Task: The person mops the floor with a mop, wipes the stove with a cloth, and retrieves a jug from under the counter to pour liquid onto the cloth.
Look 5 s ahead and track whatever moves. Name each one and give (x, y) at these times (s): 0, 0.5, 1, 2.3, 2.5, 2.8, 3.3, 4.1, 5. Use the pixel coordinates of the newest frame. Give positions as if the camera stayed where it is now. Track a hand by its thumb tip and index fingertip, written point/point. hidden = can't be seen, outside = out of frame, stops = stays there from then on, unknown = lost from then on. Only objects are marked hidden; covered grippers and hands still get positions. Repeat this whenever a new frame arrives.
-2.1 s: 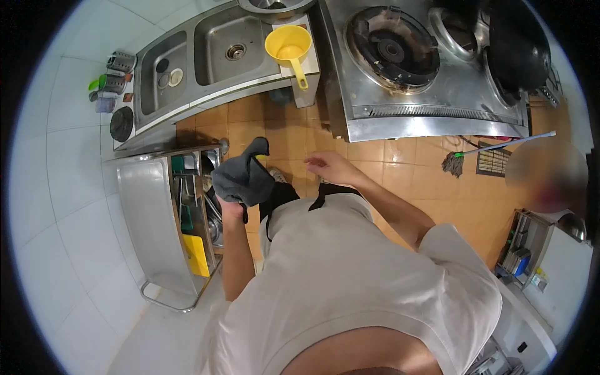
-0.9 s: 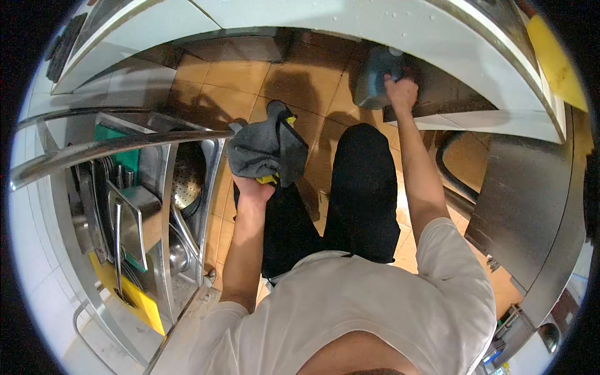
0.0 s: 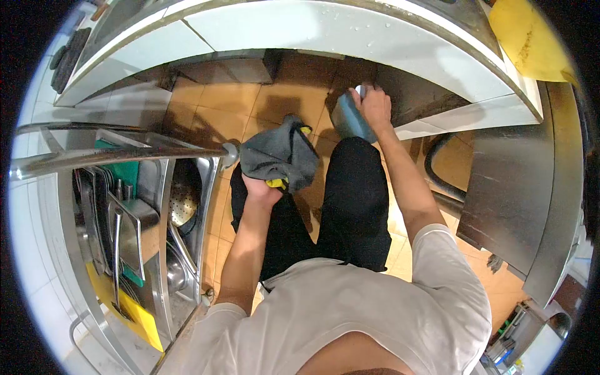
gray and yellow cloth: (279, 156) (296, 152) (288, 149) (245, 148) (203, 150) hidden hidden hidden hidden
blue plastic detergent jug: (352, 116) (356, 123) (356, 123) (357, 133) (377, 176) hidden hidden hidden hidden
white screw cap: (360, 91) (360, 91) (348, 103) (445, 13) stops
left hand: (250, 148)/(270, 138) (267, 139)/(290, 129) (256, 140)/(277, 130) (225, 142)/(243, 133) (179, 144)/(214, 129) unknown
right hand: (352, 91)/(365, 88) (362, 102)/(365, 90) (360, 108)/(350, 94) (370, 143)/(375, 131) (408, 184)/(418, 164) unknown

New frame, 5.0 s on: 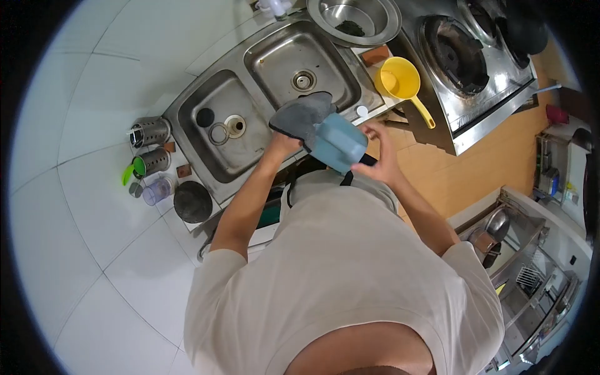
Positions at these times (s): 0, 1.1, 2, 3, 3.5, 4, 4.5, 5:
gray and yellow cloth: (300, 117) (292, 124) (308, 95) (281, 112) (290, 110) (294, 103) (309, 90) (280, 129)
blue plastic detergent jug: (337, 142) (330, 158) (372, 142) (342, 142) (343, 142) (338, 134) (333, 134) (330, 134)
left hand: (312, 127)/(314, 115) (286, 129)/(284, 114) (317, 107)/(314, 96) (263, 101)/(293, 91) (276, 96)/(300, 88) (302, 93)/(309, 85) (300, 74)/(309, 68) (265, 109)/(284, 101)
right hand: (352, 161)/(362, 126) (356, 139)/(335, 143) (441, 153)/(410, 153) (362, 132)/(342, 136) (362, 130)/(343, 128) (349, 158)/(363, 142) (346, 148)/(361, 139) (344, 144)/(353, 135)

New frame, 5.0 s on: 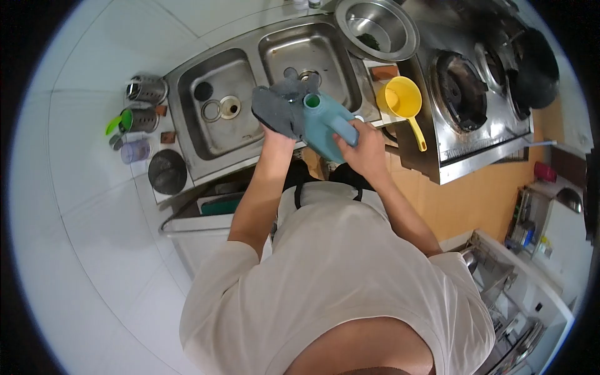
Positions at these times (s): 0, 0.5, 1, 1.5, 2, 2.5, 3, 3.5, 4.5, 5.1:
gray and yellow cloth: (281, 106) (320, 119) (305, 201) (315, 182) (324, 170) (326, 167) (320, 172) stops
blue plastic detergent jug: (327, 127) (351, 163) (363, 196) (341, 152) (332, 130) (335, 139) stops
white screw cap: (359, 118) (359, 118) (359, 118) (359, 118) (359, 118) (359, 118) (334, 135) (327, 118) stops
left hand: (272, 83)/(293, 80) (307, 104)/(319, 101) (317, 186)/(312, 179) (320, 183)/(310, 176) (337, 162)/(333, 160) (337, 160)/(337, 156) (330, 163)/(329, 163) stops
right hand: (339, 137)/(350, 131) (378, 173)/(376, 167) (380, 201)/(383, 196) (344, 159)/(348, 153) (336, 135)/(338, 130) (361, 146)/(363, 143) (336, 141)/(334, 135) (328, 123)/(326, 117) (327, 120)/(328, 115) (326, 125)/(328, 117)

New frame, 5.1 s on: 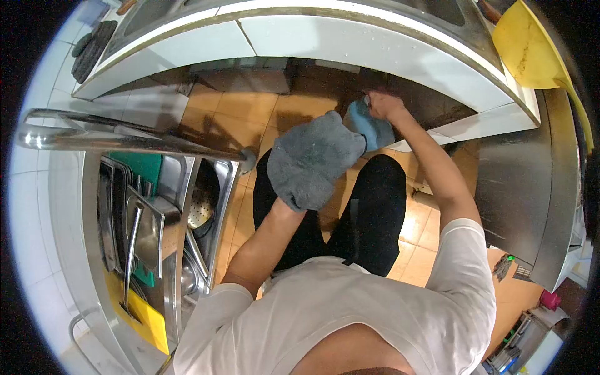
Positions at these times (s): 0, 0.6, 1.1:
blue plastic detergent jug: (369, 125) (364, 123) (384, 107)
left hand: (343, 153)/(348, 140) (318, 169)/(321, 151) unknown
right hand: (364, 101)/(372, 94) (369, 94)/(373, 88) (392, 145)/(399, 140)

